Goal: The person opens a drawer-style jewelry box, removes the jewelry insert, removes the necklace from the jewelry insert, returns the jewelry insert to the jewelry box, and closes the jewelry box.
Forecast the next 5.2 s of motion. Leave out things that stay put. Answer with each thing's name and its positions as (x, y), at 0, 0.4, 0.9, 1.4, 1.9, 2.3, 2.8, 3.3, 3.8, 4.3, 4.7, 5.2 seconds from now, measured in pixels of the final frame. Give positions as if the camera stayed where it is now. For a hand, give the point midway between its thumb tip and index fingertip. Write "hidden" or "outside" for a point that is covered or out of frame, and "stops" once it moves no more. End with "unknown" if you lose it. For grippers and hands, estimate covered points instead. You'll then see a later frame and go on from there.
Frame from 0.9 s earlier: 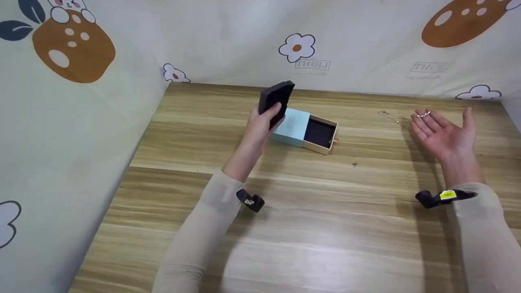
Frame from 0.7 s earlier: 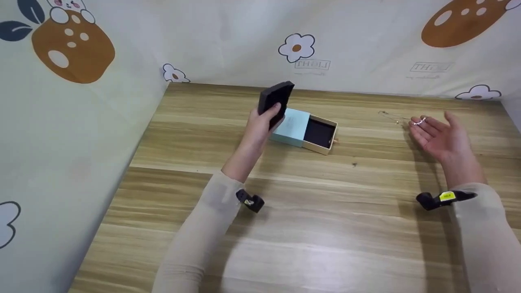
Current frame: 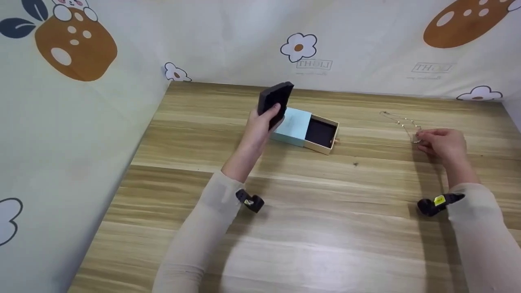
black foam jewelry insert: (275, 104) (274, 105) (285, 107) (292, 110) (304, 116) (313, 122) (325, 120) (332, 125) (324, 129) stops
left hand: (274, 102) (274, 102) (282, 108) (289, 112) (299, 114) (309, 120) (300, 122) (297, 133) (291, 135) stops
right hand: (414, 137) (424, 137) (401, 128) (372, 123) (334, 121) (325, 123) (336, 121) (342, 119) (333, 125) (330, 128) (328, 129) (325, 131)

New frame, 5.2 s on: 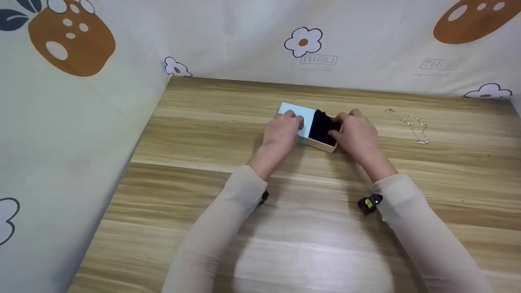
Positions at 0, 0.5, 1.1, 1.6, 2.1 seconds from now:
right hand: (329, 129) (310, 132) (317, 128) (334, 122) unknown

